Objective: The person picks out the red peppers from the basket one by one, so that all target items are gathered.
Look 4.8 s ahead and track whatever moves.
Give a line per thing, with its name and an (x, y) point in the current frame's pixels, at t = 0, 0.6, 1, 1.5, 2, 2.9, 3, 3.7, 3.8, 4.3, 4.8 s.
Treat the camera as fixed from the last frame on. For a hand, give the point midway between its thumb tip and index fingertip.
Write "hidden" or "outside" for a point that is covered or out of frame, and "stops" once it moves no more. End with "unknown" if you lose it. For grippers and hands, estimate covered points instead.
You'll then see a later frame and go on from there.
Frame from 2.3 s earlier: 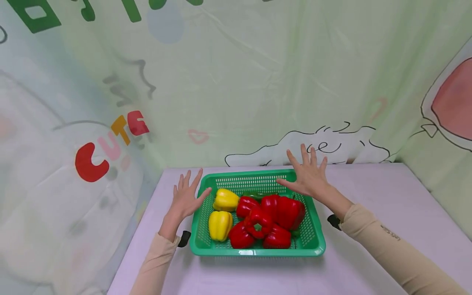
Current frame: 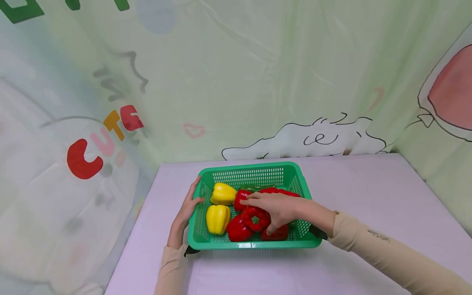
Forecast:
red bell pepper: (256, 218) (255, 214) (258, 201) (269, 178) (291, 156) (321, 165) (322, 165) (330, 168) stops
right hand: (264, 218) (264, 213) (267, 202) (278, 180) (303, 155) (334, 162) (335, 162) (346, 163) (346, 163) (338, 162) (314, 177)

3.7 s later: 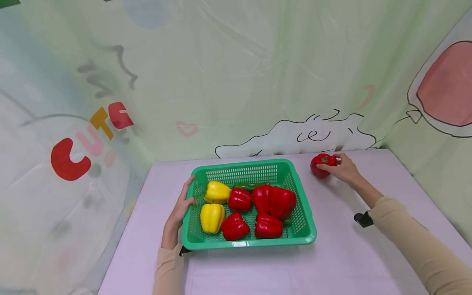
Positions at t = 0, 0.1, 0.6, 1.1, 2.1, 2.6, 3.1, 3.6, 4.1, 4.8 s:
red bell pepper: (282, 202) (282, 202) (282, 202) (282, 202) (277, 205) (275, 205) (277, 197) (297, 176) (326, 175) (329, 188)
right hand: (338, 160) (338, 159) (331, 159) (308, 174) (287, 193) (285, 199) (289, 195) (313, 172) (342, 174) (343, 186)

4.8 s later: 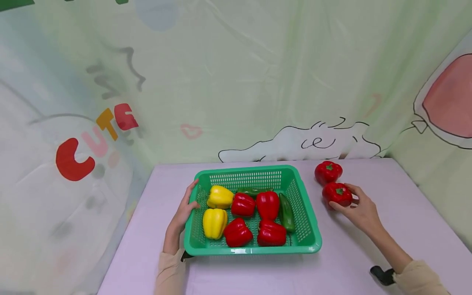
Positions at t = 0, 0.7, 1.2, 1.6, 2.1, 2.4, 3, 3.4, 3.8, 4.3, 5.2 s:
red bell pepper: (271, 234) (271, 234) (271, 234) (271, 234) (271, 234) (271, 234) (268, 230) (269, 230) (271, 220) (284, 197) (333, 182)
right hand: (348, 193) (353, 188) (346, 179) (323, 184) (286, 203) (277, 219) (275, 231) (277, 229) (282, 219) (298, 198) (349, 182)

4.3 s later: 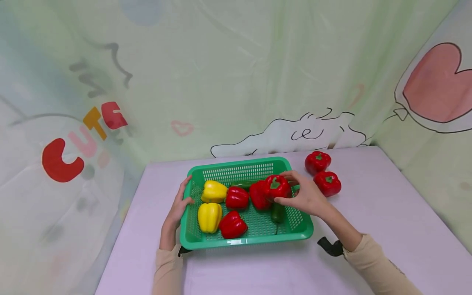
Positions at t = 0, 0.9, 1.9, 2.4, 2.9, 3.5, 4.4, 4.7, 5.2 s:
red bell pepper: (277, 188) (322, 171) (335, 209) (339, 210) (339, 210) (338, 210) (333, 211) stops
right hand: (290, 188) (338, 170) (347, 210) (353, 209) (353, 210) (352, 209) (311, 180) (276, 178) (267, 185)

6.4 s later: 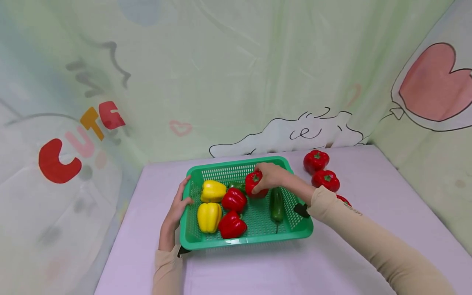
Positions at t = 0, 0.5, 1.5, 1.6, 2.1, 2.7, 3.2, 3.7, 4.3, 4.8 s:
red bell pepper: (256, 184) (259, 174) (265, 166) (267, 165) (278, 157) (303, 142) (321, 138) (336, 140) (346, 150) (343, 158)
right hand: (264, 182) (269, 174) (274, 165) (276, 164) (289, 153) (316, 138) (334, 135) (350, 135) (360, 146) (357, 154)

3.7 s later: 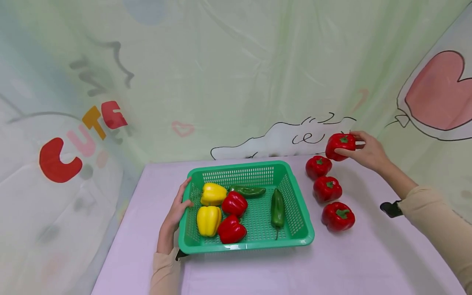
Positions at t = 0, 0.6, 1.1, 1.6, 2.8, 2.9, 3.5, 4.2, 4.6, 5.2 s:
red bell pepper: (340, 147) (350, 156) (347, 164) (344, 168) (344, 172) stops
right hand: (354, 141) (364, 152) (360, 160) (358, 164) (330, 150) (322, 149) (256, 176) (240, 197) (238, 199) (245, 201)

